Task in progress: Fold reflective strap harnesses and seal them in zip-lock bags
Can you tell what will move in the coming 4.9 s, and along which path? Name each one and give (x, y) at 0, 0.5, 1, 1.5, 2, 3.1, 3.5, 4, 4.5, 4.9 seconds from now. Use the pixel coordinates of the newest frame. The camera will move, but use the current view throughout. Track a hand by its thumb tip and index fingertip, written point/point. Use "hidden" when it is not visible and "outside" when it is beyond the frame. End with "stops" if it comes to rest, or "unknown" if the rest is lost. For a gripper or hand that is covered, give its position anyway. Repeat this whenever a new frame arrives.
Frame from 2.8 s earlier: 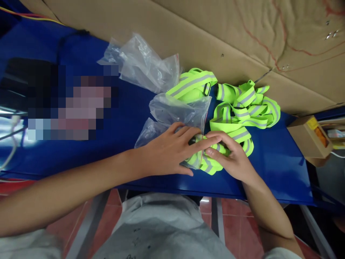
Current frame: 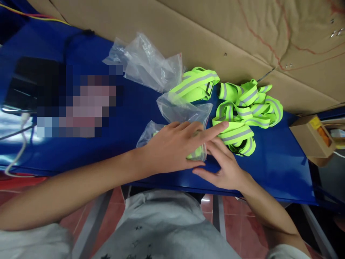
neon reflective strap harness: (193, 151) (150, 135) (175, 155) (178, 152) (187, 154) (190, 156) stops
clear zip-lock bag: (159, 137) (158, 136) (179, 150) (183, 145) (190, 144) (194, 145) stops
left hand: (203, 157)/(225, 125) (201, 152)/(224, 124) (208, 141)/(206, 120) (201, 128)/(200, 121) (198, 118)/(190, 106) (206, 120)/(206, 133) (203, 117)/(203, 136) (201, 116)/(207, 131) (198, 112)/(203, 122) (189, 108)/(201, 121)
right hand: (193, 174)/(195, 141) (190, 178)/(186, 151) (203, 158)/(198, 156) (212, 151)/(215, 149) (215, 139)/(222, 123) (227, 135)/(229, 139) (228, 137)/(231, 141) (225, 142)/(220, 134) (227, 137)/(218, 138) (232, 135)/(231, 147)

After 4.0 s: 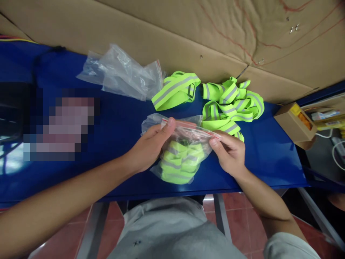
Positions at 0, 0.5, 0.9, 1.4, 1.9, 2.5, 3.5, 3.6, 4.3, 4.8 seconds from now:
neon reflective strap harness: (181, 162) (180, 161) (180, 161) (181, 165) (181, 162) (184, 160) (189, 163) (189, 163) (190, 164) (189, 167)
clear zip-lock bag: (182, 151) (181, 151) (181, 150) (183, 152) (183, 150) (186, 148) (191, 152) (190, 152) (192, 155) (191, 156)
left hand: (181, 120)/(192, 133) (178, 117)/(188, 124) (169, 114)/(185, 124) (194, 144)/(194, 124) (192, 140)/(193, 124) (185, 130)/(189, 121) (191, 134)/(185, 132) (191, 134)/(185, 133) (187, 138)/(189, 137) (187, 140)/(187, 139)
right hand: (210, 141)/(203, 135) (211, 137)/(203, 138) (215, 134)/(217, 145) (212, 139)/(214, 141) (213, 139)/(213, 140) (218, 137)/(220, 141) (214, 135)/(217, 137) stops

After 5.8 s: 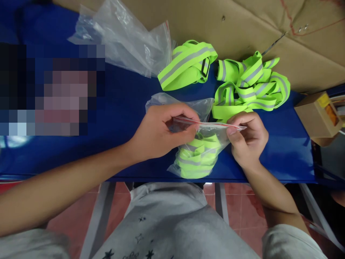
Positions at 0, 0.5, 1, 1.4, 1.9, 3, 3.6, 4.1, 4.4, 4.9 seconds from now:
neon reflective strap harness: (198, 157) (195, 159) (192, 162) (192, 163) (192, 163) (191, 162) (197, 153) (195, 151) (199, 148) (200, 157)
clear zip-lock bag: (200, 147) (197, 149) (193, 151) (193, 154) (194, 154) (193, 153) (198, 145) (196, 143) (199, 139) (199, 147)
left hand: (196, 128)/(197, 129) (197, 130)/(196, 131) (199, 130)/(198, 132) (202, 135)/(201, 137) (202, 136)/(203, 136) (202, 131)/(201, 133) (206, 126)/(207, 121) (200, 120)/(205, 116) (199, 115)/(205, 113) (197, 109)/(199, 114)
right hand: (227, 126)/(229, 129) (223, 129)/(226, 131) (219, 131)/(222, 133) (210, 136)/(213, 136) (206, 138)/(207, 135) (206, 134)/(206, 133) (217, 127)/(218, 127) (217, 124)/(216, 123) (226, 120)/(219, 115) (226, 120)/(217, 109)

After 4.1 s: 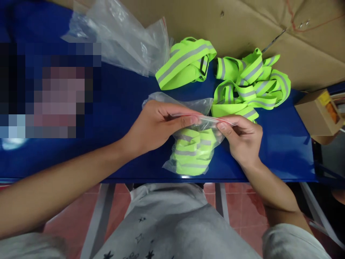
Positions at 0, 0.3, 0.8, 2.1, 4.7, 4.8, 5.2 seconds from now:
neon reflective strap harness: (194, 152) (198, 148) (197, 152) (138, 25) (154, 37) stops
clear zip-lock bag: (195, 143) (198, 139) (196, 142) (144, 33) (159, 44) stops
clear zip-lock bag: (179, 104) (179, 104) (179, 104) (176, 119) (144, 100) stops
neon reflective strap harness: (186, 63) (186, 63) (186, 63) (186, 63) (236, 153) (237, 155) (235, 147)
left hand: (199, 120)/(204, 116) (198, 115)/(204, 112) (195, 108)/(199, 114) (197, 142)/(205, 120) (189, 140)/(191, 128) (189, 142)/(192, 129) (181, 163)/(191, 151)
right hand: (217, 123)/(216, 123) (226, 119)/(218, 115) (226, 120)/(216, 108) (156, 48)/(168, 53) (279, 193)/(307, 171) (245, 212)/(267, 216) (215, 162)/(205, 146)

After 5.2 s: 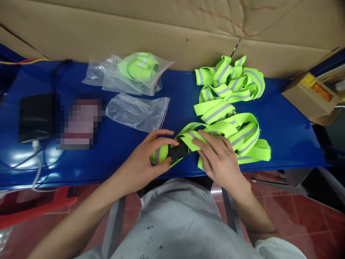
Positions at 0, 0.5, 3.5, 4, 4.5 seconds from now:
neon reflective strap harness: (216, 138) (223, 145) (196, 151) stops
left hand: (170, 157)/(178, 147) (173, 164)/(181, 152) unknown
right hand: (204, 155)/(188, 140) (201, 173)/(183, 170) (342, 152)/outside unknown

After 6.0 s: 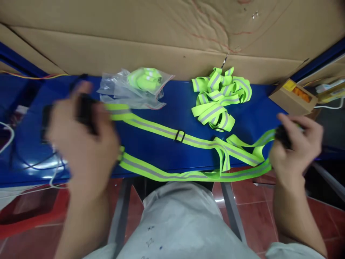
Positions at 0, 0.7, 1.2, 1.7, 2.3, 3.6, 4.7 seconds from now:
neon reflective strap harness: (202, 153) (194, 144) (193, 146) (194, 147) (194, 141) (185, 137) (172, 124)
left hand: (109, 112)/(93, 84) (180, 137)/(186, 114) (175, 134)/(186, 113) (182, 133)/(193, 107) (188, 152)/(190, 112) (185, 111)/(191, 123) (171, 96)/(170, 92)
right hand: (274, 134)/(280, 114) (207, 134)/(191, 119) (207, 136)/(191, 122) (200, 134)/(188, 109) (206, 118)/(213, 83) (195, 109)/(191, 114) (175, 137)/(176, 142)

